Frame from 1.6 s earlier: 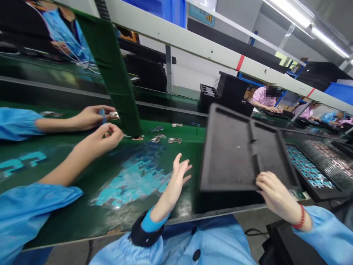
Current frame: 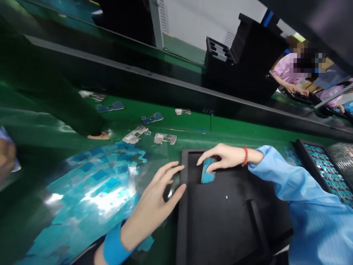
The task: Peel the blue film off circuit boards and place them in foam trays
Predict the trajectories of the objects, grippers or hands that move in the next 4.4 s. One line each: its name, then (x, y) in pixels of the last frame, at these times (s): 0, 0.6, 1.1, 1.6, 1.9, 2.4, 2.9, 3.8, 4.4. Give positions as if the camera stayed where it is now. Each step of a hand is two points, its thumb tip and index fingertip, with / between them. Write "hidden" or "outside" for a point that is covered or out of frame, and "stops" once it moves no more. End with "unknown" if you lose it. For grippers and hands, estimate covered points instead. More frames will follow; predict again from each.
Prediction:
blue-filmed circuit board: (208, 171) (197, 172) (192, 166) stops
blue-filmed circuit board: (208, 112) (208, 112) (208, 112) (217, 115) (210, 170) (204, 166) stops
silver circuit board: (183, 112) (183, 112) (183, 112) (183, 112) (183, 112) (183, 112) (200, 117) hidden hidden
blue-filmed circuit board: (152, 118) (152, 118) (152, 118) (152, 118) (152, 118) (152, 118) (152, 118) (180, 122) (195, 125)
right hand: (206, 169)/(199, 162) (193, 190)/(192, 160) (197, 164)/(197, 157) (221, 118)/(223, 116) (213, 162)/(209, 154) (205, 177)/(203, 165) (207, 119)/(207, 117) (181, 125)/(189, 120) (198, 126)/(203, 122)

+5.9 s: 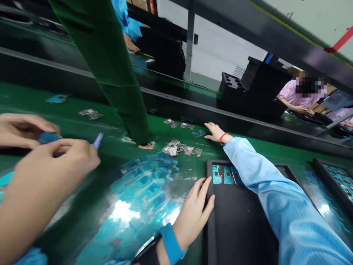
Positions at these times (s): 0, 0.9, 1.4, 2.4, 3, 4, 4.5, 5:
blue-filmed circuit board: (199, 133) (249, 172) (246, 175) stops
blue-filmed circuit board: (188, 119) (188, 119) (188, 119) (226, 168) (230, 204) hidden hidden (219, 199)
right hand: (206, 136)/(205, 127) (253, 178)/(254, 179) (245, 171)/(241, 170) (227, 170)/(231, 165) (239, 206)/(231, 207) unknown

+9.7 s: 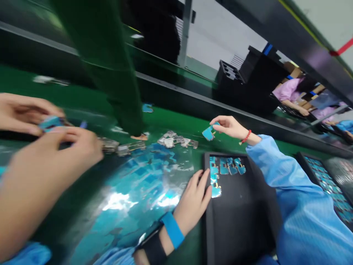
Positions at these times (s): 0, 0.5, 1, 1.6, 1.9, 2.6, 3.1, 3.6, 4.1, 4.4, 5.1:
blue-filmed circuit board: (210, 132) (233, 188) (227, 185) stops
right hand: (212, 129)/(210, 127) (230, 205)/(226, 180) (227, 199)/(223, 183) (236, 178)/(233, 164) (233, 175)/(232, 166) (228, 178)/(229, 160) (235, 174)/(234, 172) (237, 172)/(236, 173) (235, 176)/(232, 172) (238, 174)/(232, 169) (237, 174)/(234, 164)

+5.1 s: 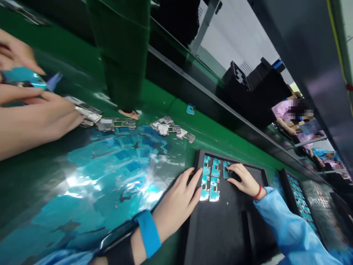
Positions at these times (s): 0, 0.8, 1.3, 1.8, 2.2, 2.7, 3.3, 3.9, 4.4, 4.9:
blue-filmed circuit board: (191, 110) (198, 113) (235, 193) hidden hidden hidden hidden hidden hidden hidden
clear plastic sheet: hidden hidden hidden hidden (120, 194) (140, 220) (164, 167) (183, 192) (163, 213) hidden
plastic sheet of blue film pieces: hidden hidden hidden hidden hidden hidden (145, 229) (146, 233) (87, 239) (163, 250)
left hand: (200, 187)/(202, 168) (196, 188)/(201, 170) (199, 174)/(205, 161) outside (101, 246)/(102, 215) (92, 227)/(112, 192) (161, 240)/(151, 200) outside/(161, 245) outside outside
right hand: (228, 179)/(227, 169) (191, 118)/(194, 104) (226, 202)/(226, 181) (165, 206)/(150, 182) (139, 192)/(138, 185) outside (181, 181)/(181, 159) (194, 178)/(192, 159) (168, 192)/(173, 183) (158, 201)/(157, 188)

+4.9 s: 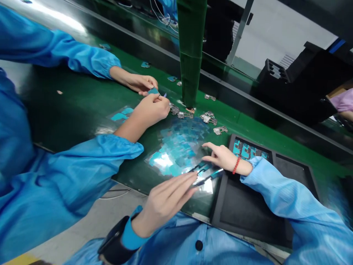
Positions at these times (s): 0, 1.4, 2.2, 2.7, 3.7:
plastic sheet of blue film pieces: (203, 175) (183, 155) hidden hidden hidden
blue film piece: hidden (192, 187) (273, 165) (287, 170) (246, 174)
silver circuit board: (210, 97) (210, 97) (223, 102) (244, 106) (257, 152)
left hand: (191, 186)/(196, 177) (188, 183)/(190, 172) (220, 105)/(218, 101) (236, 111)/(232, 109) (240, 178)/(246, 168)
right hand: (201, 159)/(201, 153) (201, 184)/(199, 180) (289, 178)/(286, 174) (299, 176)/(295, 174) (255, 177)/(258, 175)

